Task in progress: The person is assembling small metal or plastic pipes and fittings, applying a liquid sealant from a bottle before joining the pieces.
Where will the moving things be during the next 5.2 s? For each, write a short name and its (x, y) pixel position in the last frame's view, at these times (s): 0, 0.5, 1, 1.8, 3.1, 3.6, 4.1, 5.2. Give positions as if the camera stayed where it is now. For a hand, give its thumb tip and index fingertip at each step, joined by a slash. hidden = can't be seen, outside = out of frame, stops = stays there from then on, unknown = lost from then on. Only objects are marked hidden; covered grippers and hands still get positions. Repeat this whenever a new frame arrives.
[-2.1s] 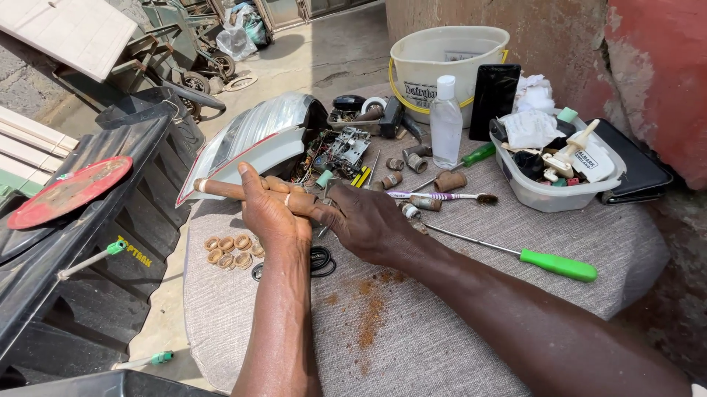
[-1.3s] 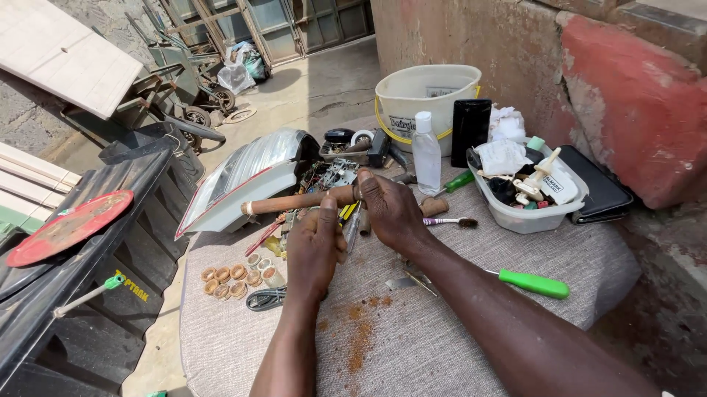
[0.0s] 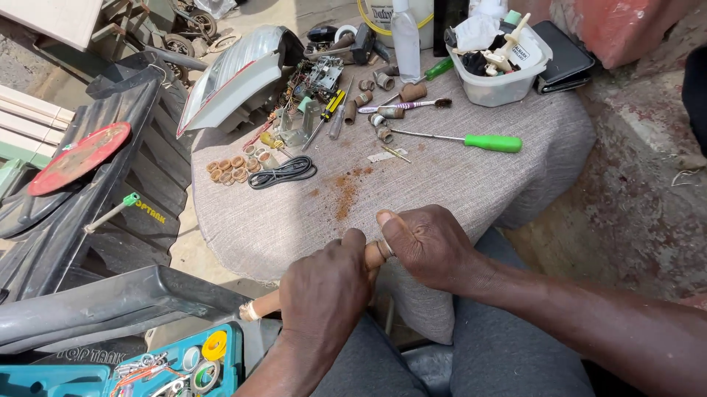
long rusty pipe with coupling: (317, 282) (373, 326) (329, 294) (377, 313) (317, 316) (336, 321) (320, 321) (320, 336)
left hand: (368, 251)/(351, 260) (399, 368)/(405, 365) (379, 285)/(366, 276) (406, 336)/(429, 326) (374, 302)/(358, 302) (388, 311)/(385, 310) (363, 305)/(362, 316) (376, 327)/(362, 329)
right hand: (383, 216)/(411, 251) (382, 321)/(415, 306) (398, 243)/(417, 268) (389, 309)/(412, 289) (393, 302)/(396, 281) (413, 374)/(434, 346) (391, 321)/(404, 322) (394, 327)/(404, 322)

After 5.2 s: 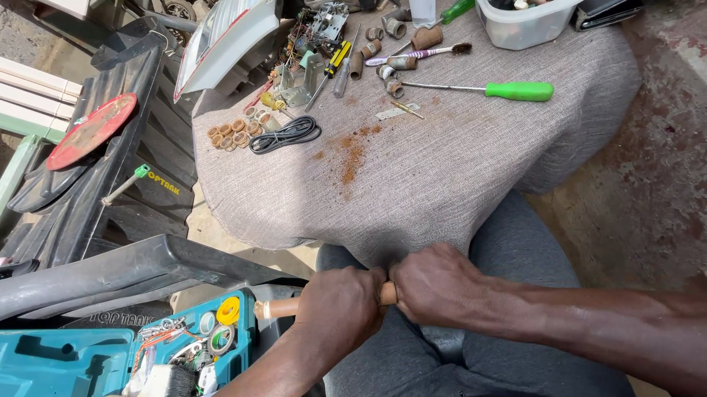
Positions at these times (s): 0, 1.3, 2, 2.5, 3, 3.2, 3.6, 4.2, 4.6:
long rusty pipe with coupling: (326, 302) (330, 293) (338, 289) (331, 293) (320, 297) (329, 297) (333, 295) (332, 304) (378, 304)
left hand: (382, 293)/(369, 295) (382, 294)/(385, 284) (388, 287)/(390, 278) (382, 286)/(381, 288) (362, 278)/(362, 284) (372, 285)/(370, 291) (372, 284)/(372, 296) (400, 296)/(379, 311) (388, 322)/(375, 325)
right hand: (400, 293)/(412, 288) (396, 353)/(418, 325) (402, 341)/(420, 313) (402, 352)/(429, 334) (392, 274)/(399, 273) (402, 325)/(415, 318) (397, 315)/(423, 316) (399, 375)/(435, 349) (388, 286)/(400, 291)

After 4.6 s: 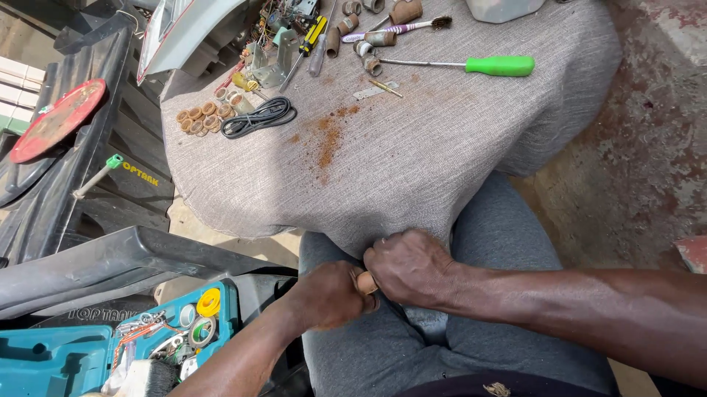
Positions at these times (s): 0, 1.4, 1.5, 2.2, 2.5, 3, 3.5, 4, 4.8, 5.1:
long rusty pipe with coupling: (362, 285) (307, 285) (306, 286) (310, 293) (301, 273) (270, 291) (288, 300) (273, 200) (255, 134) (252, 132)
short threaded pipe fitting: hidden (389, 289) (386, 275) (389, 289) (382, 269) (345, 265) (365, 277) (361, 161) (331, 104) (324, 120)
left hand: (372, 302)/(359, 306) (352, 269)/(355, 269) (348, 268)/(348, 279) (353, 275)/(352, 289) (344, 254)/(345, 265) (333, 256)/(312, 273) (358, 269)/(335, 275) (316, 192)/(289, 148) (275, 90)/(294, 101) (268, 93)/(290, 108)
right hand: (372, 267)/(385, 271) (386, 322)/(401, 305) (380, 279)/(395, 274) (383, 299)/(410, 301) (358, 286)/(390, 286) (378, 294)/(381, 280) (363, 262)/(389, 284) (363, 127)/(353, 176) (327, 70)/(327, 123) (320, 88)/(335, 143)

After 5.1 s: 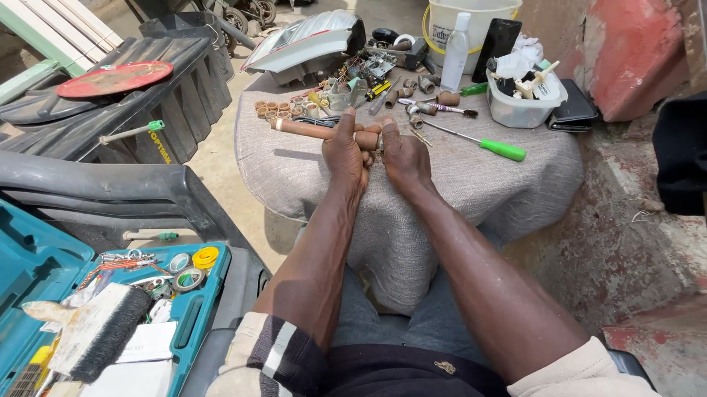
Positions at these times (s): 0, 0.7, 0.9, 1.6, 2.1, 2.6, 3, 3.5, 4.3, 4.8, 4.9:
long rusty pipe with coupling: (326, 133) (369, 81) (373, 89) (352, 95) (336, 120) (331, 124) stops
short threaded pipe fitting: (382, 142) (405, 166) (410, 171) (380, 152) (392, 154) (388, 150) stops
left hand: (350, 112)/(358, 128) (398, 95)/(392, 113) (396, 70)/(404, 93) (362, 59)/(364, 91) (339, 106)/(349, 112) (337, 107)/(343, 119) stops
right hand: (391, 119)/(380, 163) (368, 157)/(380, 164) (374, 159)/(397, 167) (364, 153)/(373, 160) (383, 147)/(378, 144) (372, 163)/(387, 141) (381, 159)/(387, 139) (380, 162)/(389, 141) (382, 159)/(388, 144) (373, 160)/(387, 139) (375, 149)/(387, 141)

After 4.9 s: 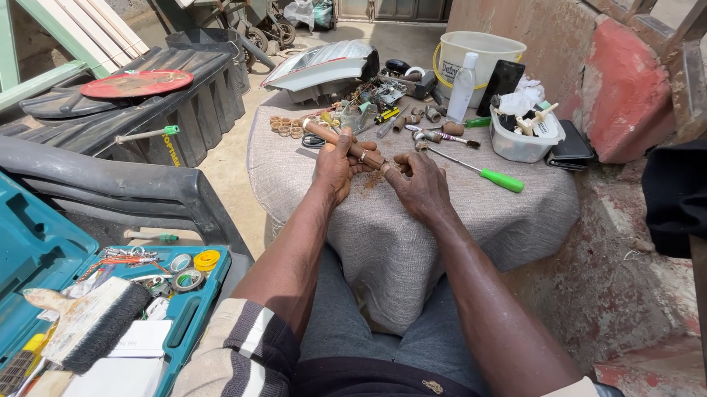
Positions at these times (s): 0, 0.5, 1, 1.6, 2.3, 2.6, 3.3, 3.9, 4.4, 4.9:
left hand: (347, 129)/(353, 139) (347, 128)/(353, 139) (348, 128)/(354, 139) (345, 128)/(352, 138) (340, 126)/(347, 139) (337, 125)/(344, 137) stops
right hand: (383, 169)/(395, 163) (386, 168)/(393, 173) (385, 172)/(392, 171) (391, 180)/(398, 164) (393, 171)/(406, 158) (392, 172)/(405, 158) (399, 168)/(408, 157) (400, 169)/(406, 158) stops

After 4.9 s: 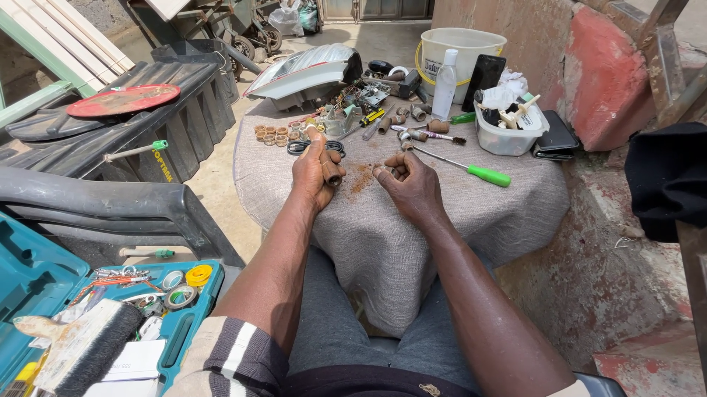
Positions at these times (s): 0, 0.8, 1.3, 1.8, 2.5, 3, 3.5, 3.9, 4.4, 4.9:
long rusty pipe with coupling: (325, 160) (320, 156) (317, 155) stops
short threaded pipe fitting: (386, 172) (365, 174) stops
left hand: (319, 134)/(325, 142) (320, 138)/(305, 149) (316, 138)/(294, 151) (313, 131)/(321, 147) stops
right hand: (379, 173)/(387, 167) (360, 179)/(367, 168) (356, 186)/(364, 170) (364, 179)/(370, 166) (361, 171)/(366, 165) (358, 182)/(363, 168) (356, 185)/(363, 170) (353, 175)/(361, 174) (359, 179)/(363, 168) (358, 180)/(362, 170)

